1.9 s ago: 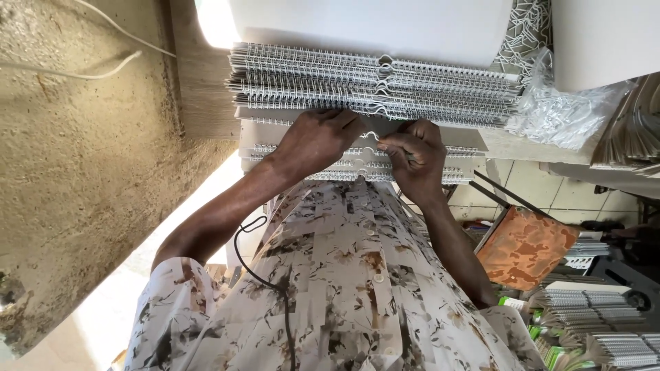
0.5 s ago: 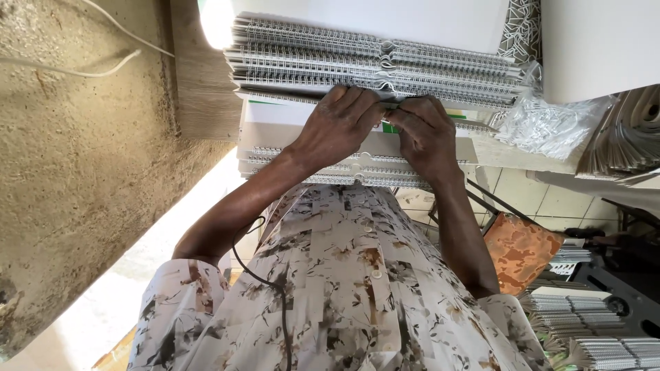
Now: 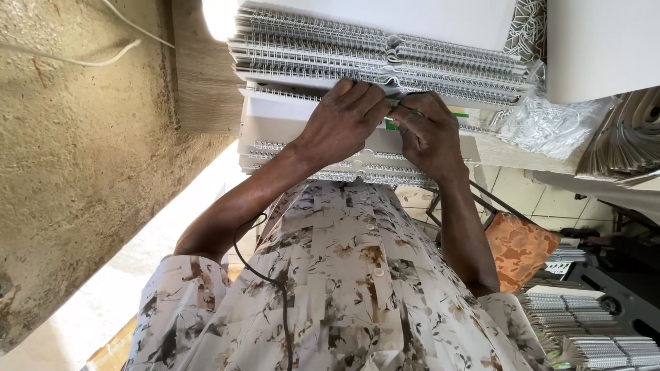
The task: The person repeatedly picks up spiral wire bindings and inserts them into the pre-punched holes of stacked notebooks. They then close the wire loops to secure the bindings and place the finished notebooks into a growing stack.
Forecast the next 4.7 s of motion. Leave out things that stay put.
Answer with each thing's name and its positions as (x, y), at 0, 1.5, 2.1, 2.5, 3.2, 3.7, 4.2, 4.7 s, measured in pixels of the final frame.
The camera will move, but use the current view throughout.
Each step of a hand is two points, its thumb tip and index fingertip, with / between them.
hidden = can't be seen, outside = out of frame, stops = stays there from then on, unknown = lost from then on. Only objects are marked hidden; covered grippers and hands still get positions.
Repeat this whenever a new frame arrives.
stack of spiral-bound calendars: (384, 56) (417, 49) (452, 39) (453, 48) (395, 90) stops
spiral-bound calendar: (386, 105) (389, 88) (401, 63) (405, 68) hidden hidden hidden hidden
spiral-bound calendar: (284, 126) (284, 126) (284, 126) (284, 126) (367, 137) stops
white wire hanger hook: (393, 105) (398, 88) (408, 53) (408, 59) hidden hidden hidden hidden
white wire hanger hook: hidden hidden hidden (419, 142) (389, 147) (391, 147) (388, 149) (381, 149)
left hand: (383, 109)/(379, 109) (375, 120)/(379, 117) (385, 69)/(394, 78) (382, 121)/(387, 102) (352, 144)/(341, 149) (341, 148)/(344, 150) (349, 138)/(347, 151) (348, 139)/(347, 152)
right hand: (395, 114)/(389, 116) (405, 92)/(410, 92) (507, 93)/(514, 79) (437, 139)/(432, 142) (412, 146)/(408, 143) (415, 146)/(409, 145) (416, 152)/(411, 153) (409, 155)/(407, 157)

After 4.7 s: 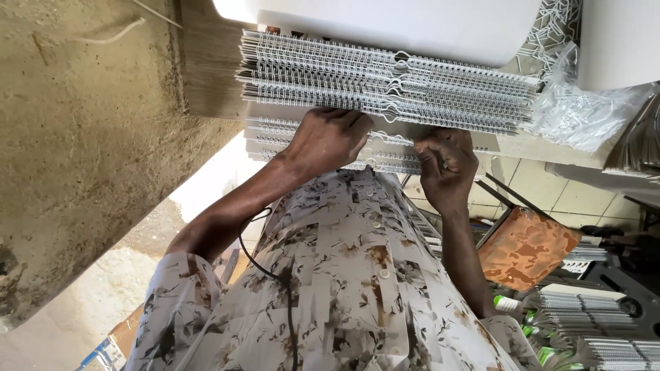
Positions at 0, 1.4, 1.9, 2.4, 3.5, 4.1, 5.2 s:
stack of spiral-bound calendars: (392, 78) (392, 78) (392, 78) (392, 78) (392, 78) (392, 78) (448, 19)
spiral-bound calendar: (379, 128) (389, 117) (392, 116) (389, 108) (389, 101) (388, 103) (416, 56)
white wire hanger hook: (392, 137) (389, 127) (398, 124) (402, 119) (403, 114) (410, 117) (416, 45)
left hand: (356, 125)/(355, 139) (366, 112)/(383, 117) (382, 113)/(388, 127) (380, 108)/(392, 116) (387, 102)/(388, 109) (405, 121)/(406, 102) (399, 85)/(417, 71)
right hand: (421, 144)/(419, 146) (393, 136)/(399, 126) (409, 118)/(405, 119) (411, 115)/(404, 114) (402, 110)/(405, 114) (410, 113)/(413, 113) (574, 112)/(578, 127)

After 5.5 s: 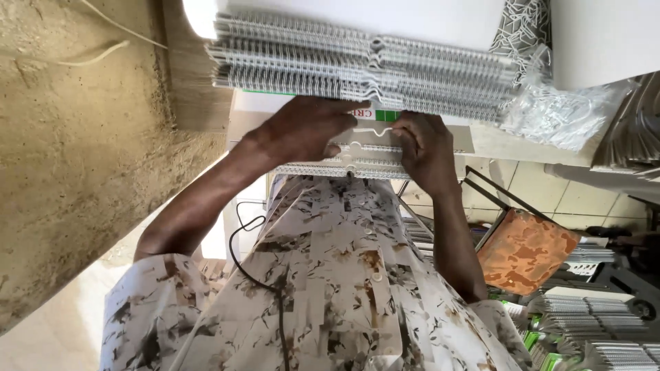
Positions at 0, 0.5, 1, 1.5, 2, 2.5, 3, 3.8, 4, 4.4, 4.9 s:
stack of spiral-bound calendars: (369, 62) (349, 66) stops
white wire hanger hook: (377, 132) (378, 132) (378, 137) (363, 141) (351, 137) (371, 135) (372, 127) stops
left hand: (336, 152)/(354, 129) (335, 130)/(340, 134) (335, 132)/(338, 138) (332, 126)/(341, 131) (338, 127)/(351, 125) (352, 129)/(360, 135) (351, 116)/(365, 121) (352, 114)/(357, 123) (354, 115)/(356, 124) (357, 115)/(355, 121) (358, 111)/(358, 120)
right hand: (397, 127)/(393, 127) (397, 136)/(397, 134) (398, 142)/(399, 143) (376, 147)/(376, 151) (357, 137)/(354, 140) (371, 134)/(372, 133) (378, 122)/(372, 125) (379, 124)/(372, 128) (375, 125)/(371, 129) (375, 124)/(377, 134) (376, 127)/(382, 140)

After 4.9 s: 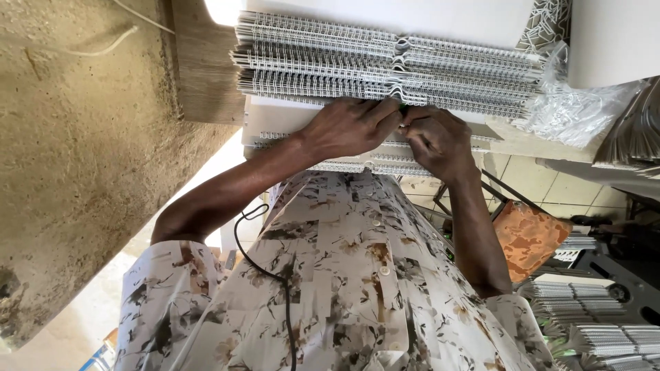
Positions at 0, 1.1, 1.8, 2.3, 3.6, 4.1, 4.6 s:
stack of spiral-bound calendars: (392, 62) (427, 13) (420, 18) (414, 22) (398, 63) stops
spiral-bound calendar: (382, 115) (407, 58) (408, 62) (407, 65) hidden hidden hidden
spiral-bound calendar: (278, 122) (278, 122) (278, 122) (278, 122) (375, 125) (378, 128) (382, 122)
white wire hanger hook: (401, 127) (416, 46) (416, 50) (415, 54) hidden hidden hidden
white wire hanger hook: hidden hidden hidden (438, 116) (397, 134) (390, 135) (384, 135)
left hand: (389, 111)/(387, 120) (376, 59)/(379, 70) (371, 62)/(373, 78) (371, 68)/(373, 80) (353, 124)/(352, 135) (355, 124)/(353, 136) (368, 119)/(365, 128)
right hand: (402, 125)/(407, 139) (557, 60)/(555, 54) (566, 59)/(559, 58) (448, 121)/(458, 120) (420, 138)/(414, 133) (405, 144)/(400, 148) (381, 139)/(380, 136)

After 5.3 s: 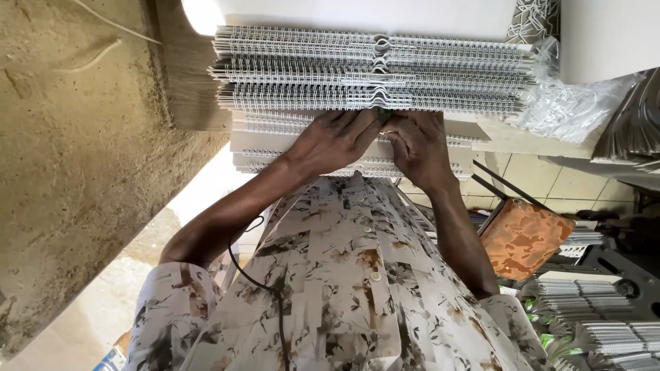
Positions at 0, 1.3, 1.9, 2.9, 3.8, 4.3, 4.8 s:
stack of spiral-bound calendars: (375, 66) (375, 66) (375, 66) (411, 9) (382, 47) stops
spiral-bound calendar: (365, 124) (364, 122) (374, 106) (398, 55) hidden hidden hidden
spiral-bound calendar: hidden (287, 137) (287, 137) (287, 137) (361, 111) stops
white wire hanger hook: (385, 133) hidden (383, 103) (408, 38) hidden hidden hidden
white wire hanger hook: hidden hidden hidden hidden (395, 118) (383, 121) (361, 123)
left hand: (365, 124)/(371, 124) (396, 131)/(391, 124) (391, 136)/(391, 139) (399, 49)/(398, 59) (343, 131)/(352, 100) (340, 115)/(343, 113) (340, 109)/(341, 114)
right hand: (386, 132)/(385, 130) (387, 124)/(389, 134) (402, 103)/(401, 114) (534, 86)/(537, 49) (414, 124)/(406, 120) (405, 125)/(407, 128) (368, 128)/(369, 131)

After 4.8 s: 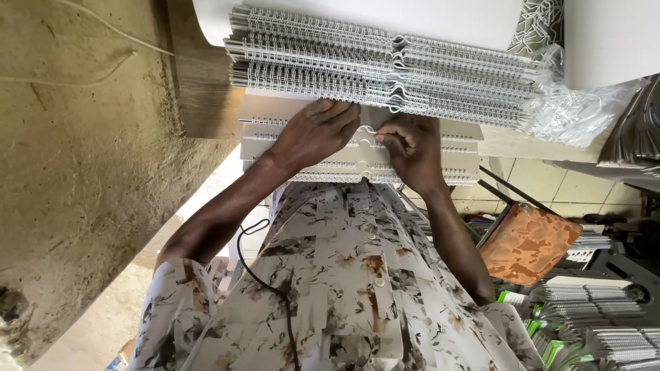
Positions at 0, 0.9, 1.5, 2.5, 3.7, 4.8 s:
stack of spiral-bound calendars: (390, 66) (390, 66) (390, 66) (390, 66) (404, 31) (406, 42)
spiral-bound calendar: (367, 120) (369, 114) (367, 109) (368, 111) (393, 72) hidden
white wire hanger hook: (368, 130) (383, 122) (384, 119) (389, 118) (400, 66) hidden
left hand: (348, 117)/(348, 122) (375, 119)/(367, 118) (366, 114)/(371, 115) (373, 108)/(371, 114) (375, 81)/(380, 88) (365, 144)/(376, 116)
right hand: (375, 135)/(376, 138) (384, 122)/(384, 118) (381, 122)/(382, 116) (381, 117)/(384, 107) (483, 76)/(476, 84) (441, 145)/(440, 143)

